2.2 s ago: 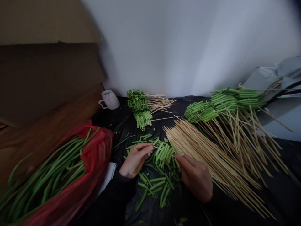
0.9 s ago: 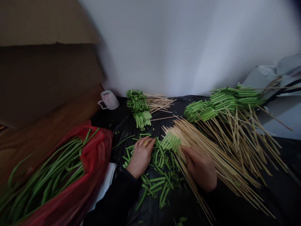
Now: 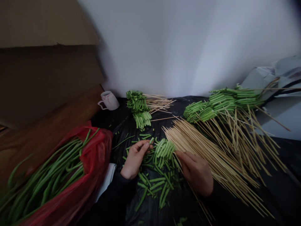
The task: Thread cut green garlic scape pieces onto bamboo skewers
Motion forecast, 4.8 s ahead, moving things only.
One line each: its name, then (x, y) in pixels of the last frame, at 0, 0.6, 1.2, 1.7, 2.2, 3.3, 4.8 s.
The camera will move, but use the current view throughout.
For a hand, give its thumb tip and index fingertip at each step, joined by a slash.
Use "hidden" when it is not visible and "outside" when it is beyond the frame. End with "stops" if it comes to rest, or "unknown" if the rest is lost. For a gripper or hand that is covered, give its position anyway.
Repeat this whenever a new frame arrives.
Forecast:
cut garlic scape piece: (151, 142) (153, 143) (153, 143) (154, 144) (155, 144) (158, 145) (156, 147)
cut garlic scape piece: hidden hidden hidden (147, 137) (147, 137) (147, 137) (152, 143)

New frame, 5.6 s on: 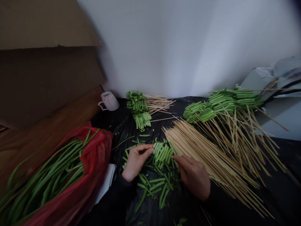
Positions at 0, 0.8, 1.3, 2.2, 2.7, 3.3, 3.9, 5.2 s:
bamboo skewer loaded with scape pieces: (165, 153) (161, 151) (161, 151) (143, 124) (144, 119) stops
left hand: (155, 149)/(154, 146) (151, 146)/(150, 144) (151, 146)/(150, 145) (134, 128)/(130, 128) (140, 114)/(136, 113) (146, 139)/(148, 136) (147, 140)/(148, 140) (170, 162)/(178, 161)
right hand: (180, 162)/(172, 159) (181, 162)/(173, 158) (181, 163)/(173, 159) (187, 148)/(190, 134) (187, 148)/(187, 134) (197, 143)/(193, 145) (186, 154)/(186, 157) (184, 154)/(183, 158)

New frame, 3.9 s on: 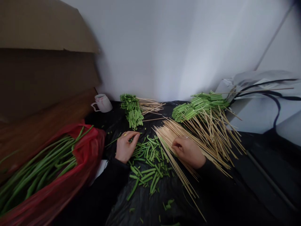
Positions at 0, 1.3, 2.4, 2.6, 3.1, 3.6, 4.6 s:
bamboo skewer: (170, 145) (166, 141) (160, 149) (160, 149) (163, 146) (164, 142) (160, 145)
left hand: (139, 135)/(140, 135) (160, 153)/(167, 152) (158, 151)/(160, 150) (159, 151)/(161, 151) (149, 144)/(153, 139) (152, 143)/(151, 141) (151, 144)/(151, 140)
right hand: (173, 146)/(174, 148) (171, 143)/(170, 146) (165, 152)/(162, 150) (164, 153)/(161, 149) (168, 149)/(165, 147) (170, 148)/(164, 142) (171, 150)/(163, 144)

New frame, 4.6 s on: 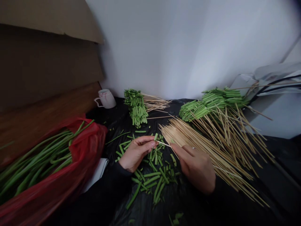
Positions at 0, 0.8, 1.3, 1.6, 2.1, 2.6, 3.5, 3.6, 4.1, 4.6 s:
bamboo skewer: (167, 145) (167, 147) (167, 149) (168, 149) (168, 150) (163, 152) (168, 144) stops
cut garlic scape piece: (156, 138) (156, 140) (157, 141) (157, 143) (159, 144) (166, 152) (171, 146) stops
left hand: (157, 143)/(156, 139) (157, 143)/(156, 140) (158, 144)/(157, 142) (158, 145)/(156, 143) (160, 148)/(157, 146) (166, 154)/(163, 152) (155, 147)/(157, 146) (154, 146)/(156, 146) (151, 141)/(152, 141) (154, 147)/(157, 145)
right hand: (180, 152)/(171, 145) (179, 155)/(171, 149) (179, 155)/(170, 151) (178, 155)/(171, 151) (179, 156)/(171, 152) (176, 159)/(168, 155) (180, 151)/(173, 146) stops

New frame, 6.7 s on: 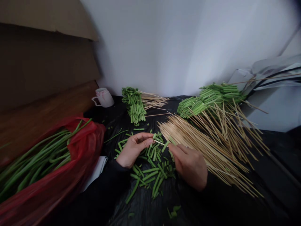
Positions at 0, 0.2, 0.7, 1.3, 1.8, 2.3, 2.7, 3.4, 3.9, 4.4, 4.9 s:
cut garlic scape piece: (154, 137) (154, 138) (155, 140) (156, 141) (162, 147) (167, 143) (166, 143) (165, 144) (164, 146) stops
cut garlic scape piece: hidden hidden hidden hidden hidden hidden (150, 146) (152, 137) (152, 138) stops
left hand: (154, 140)/(154, 137) (154, 141)/(153, 139) (155, 143)/(154, 142) (157, 145)/(156, 144) (163, 151)/(161, 149) (153, 149)/(149, 150) (150, 151)/(148, 150) (152, 140)/(152, 136) (152, 141)/(152, 137) (153, 142)/(152, 138) (155, 144)/(153, 140)
right hand: (174, 151)/(167, 148) (175, 151)/(168, 148) (175, 152)/(168, 151) (174, 152)/(167, 150) (171, 154)/(165, 154) (176, 149)/(170, 147) (175, 150)/(169, 148) (175, 150)/(169, 149) (173, 151)/(169, 151) stops

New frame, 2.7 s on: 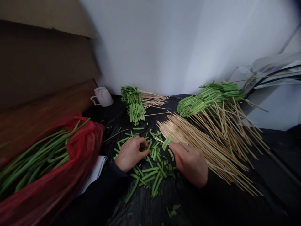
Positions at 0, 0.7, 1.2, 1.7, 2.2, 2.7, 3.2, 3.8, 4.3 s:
cut garlic scape piece: (166, 142) (165, 144) (164, 145) (164, 145) (164, 146) (163, 147) (163, 148) (166, 143) (166, 142)
cut garlic scape piece: (149, 146) (151, 136) (151, 137) (152, 137) (153, 138) (153, 138) (154, 140) (163, 141) (164, 141)
left hand: (149, 150)/(148, 149) (151, 139)/(152, 136) (151, 140)/(152, 136) (152, 141)/(151, 137) (154, 143)/(152, 139) (153, 143)/(152, 140) (154, 145)/(153, 142) (162, 153)/(158, 150) (157, 149)/(154, 150)

